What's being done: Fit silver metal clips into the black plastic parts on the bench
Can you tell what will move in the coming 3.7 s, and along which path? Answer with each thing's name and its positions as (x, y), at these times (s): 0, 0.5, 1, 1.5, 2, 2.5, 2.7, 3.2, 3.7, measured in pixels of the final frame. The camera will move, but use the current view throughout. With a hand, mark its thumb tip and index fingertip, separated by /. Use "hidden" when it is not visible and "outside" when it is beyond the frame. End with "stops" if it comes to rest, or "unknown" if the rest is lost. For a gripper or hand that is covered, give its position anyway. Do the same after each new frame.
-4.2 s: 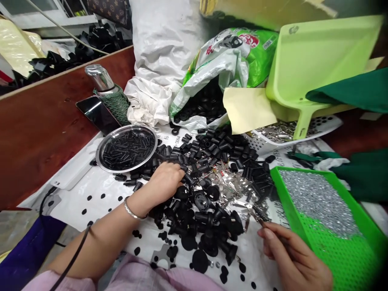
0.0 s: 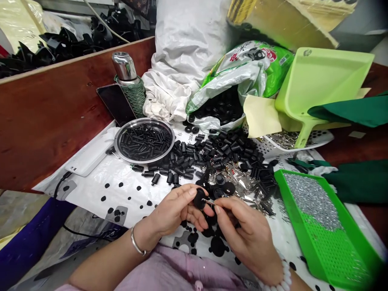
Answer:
black round plastic cap: (199, 199) (204, 199) (202, 201) (207, 213) (212, 208) (211, 209) (213, 209) (204, 213) (206, 210)
thin silver metal pin: (208, 201) (208, 202) (198, 201) (202, 203) (206, 205) (218, 211) (218, 211) (214, 210) (209, 209)
left hand: (196, 189)/(206, 194) (207, 207)/(208, 192) (204, 213)/(209, 192) (210, 229)/(219, 201) (196, 213)/(207, 192) (200, 212)/(209, 206) (199, 210)/(209, 206) (197, 207)/(202, 213) (199, 208)/(204, 213)
right hand: (219, 209)/(214, 209) (215, 207)/(210, 205) (212, 208)/(206, 203) (213, 211)/(214, 220) (220, 213)/(216, 212) (205, 219)/(207, 200) (209, 216)/(209, 198) (198, 221)/(197, 195) (200, 222)/(203, 192)

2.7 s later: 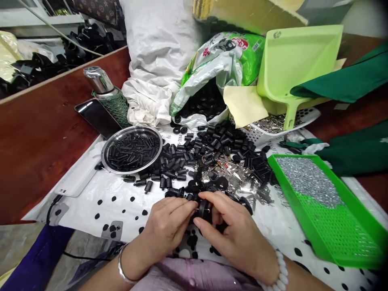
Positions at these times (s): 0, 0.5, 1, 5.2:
black round plastic cap: (203, 209) (194, 215) (193, 212) hidden
thin silver metal pin: (208, 210) (202, 210) (196, 210) hidden
left hand: (190, 213)/(199, 206) (187, 210)/(193, 215) (188, 211)/(194, 215) (148, 193)/(146, 189)
right hand: (199, 218)/(197, 199) (187, 225)/(185, 197) (186, 226)/(187, 194) unknown

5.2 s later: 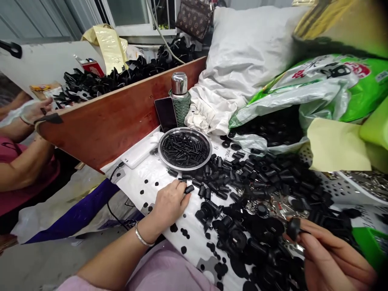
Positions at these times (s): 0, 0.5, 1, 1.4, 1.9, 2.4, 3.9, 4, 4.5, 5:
black round plastic cap: hidden (219, 221) (211, 219) (212, 223) (210, 229) (206, 233) (207, 223) (207, 222) (213, 227) (219, 230)
thin silver metal pin: hidden (226, 222) (217, 220) (218, 225) (216, 230) (211, 237) (212, 224) (213, 223) (218, 228) (225, 233)
black plastic cylinder sleeve: (189, 189) (200, 204) (194, 208) (195, 210) (196, 219) (198, 221) (201, 220) (201, 219) (206, 224) (208, 225)
left hand: (188, 193)/(186, 189) (198, 209)/(200, 201) (194, 214)/(195, 205) (198, 213)/(199, 205) (195, 216)/(196, 217) (194, 216)/(198, 216) (204, 223)/(206, 213) (204, 222)/(206, 212) (206, 229)/(211, 221) (208, 231)/(212, 220)

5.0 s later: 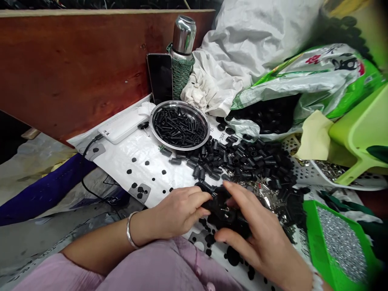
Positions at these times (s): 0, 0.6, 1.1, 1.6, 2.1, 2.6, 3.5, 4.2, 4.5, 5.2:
black round plastic cap: (219, 210) (218, 215) (226, 212) (224, 214) (234, 253) (251, 219) (222, 189) hidden hidden hidden
thin silver metal pin: (226, 213) (229, 213) (231, 213) (239, 216) (246, 219) (253, 223) hidden hidden hidden hidden
black plastic cylinder sleeve: (209, 205) (208, 212) (212, 205) (213, 218) (219, 241) (242, 215) (216, 184) hidden hidden hidden
left hand: (209, 212)/(212, 201) (211, 219)/(212, 213) (215, 212)/(217, 204) (215, 226)/(221, 219) (224, 253)/(220, 252) (241, 221)/(246, 211) (211, 187)/(217, 179) (229, 210)/(240, 190) (231, 221)/(245, 196) (211, 175)/(218, 171)
right hand: (219, 228)/(224, 189) (225, 231)/(219, 202) (225, 236)/(229, 190) (231, 254)/(225, 214) (239, 275)/(232, 231) (268, 255)/(277, 211) (289, 192)/(286, 189) (266, 182)/(259, 177) (247, 179)/(237, 175) (219, 176)/(223, 176)

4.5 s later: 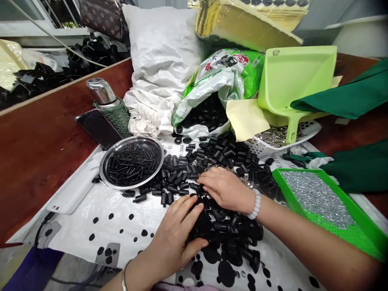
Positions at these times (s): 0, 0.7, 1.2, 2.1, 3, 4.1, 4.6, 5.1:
thin silver metal pin: hidden hidden hidden hidden (257, 208) (237, 219) (241, 214) (245, 209)
left hand: (203, 239)/(204, 206) (174, 198)/(180, 190) (171, 192)/(176, 184) (186, 203)/(192, 195) (220, 253)/(225, 235) (226, 220)/(228, 223) (192, 138)/(190, 133) (193, 138)/(190, 134)
right hand: (205, 186)/(199, 185) (184, 193)/(189, 191) (190, 189)/(197, 187) (271, 207)/(269, 208) (252, 215)/(247, 198) unknown

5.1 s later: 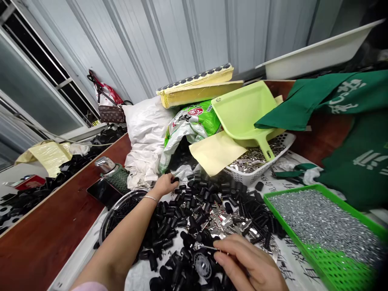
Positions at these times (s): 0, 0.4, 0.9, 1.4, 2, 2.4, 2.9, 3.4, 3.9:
thin silver metal pin: (200, 259) (200, 253) (192, 266) (194, 271) (198, 277) (198, 276) (199, 284) (197, 285) (193, 281)
black round plastic cap: (175, 179) (181, 233) (181, 266) (183, 270) (192, 279) (191, 277) (196, 283) (195, 285) (190, 284)
left hand: (179, 180)/(177, 177) (181, 239)/(182, 223) (184, 279)/(186, 253) (185, 281)/(190, 255) outside/(196, 262) (188, 276)/(196, 259) (192, 284)/outside (187, 284)/(196, 287) (186, 283)/(197, 286)

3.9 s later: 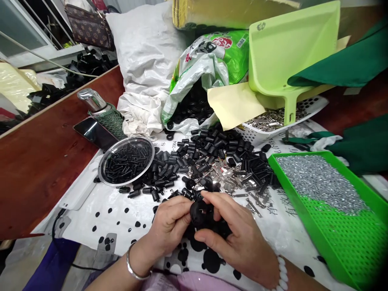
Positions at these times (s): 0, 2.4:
left hand: (193, 212)/(204, 214) (143, 208)/(145, 196)

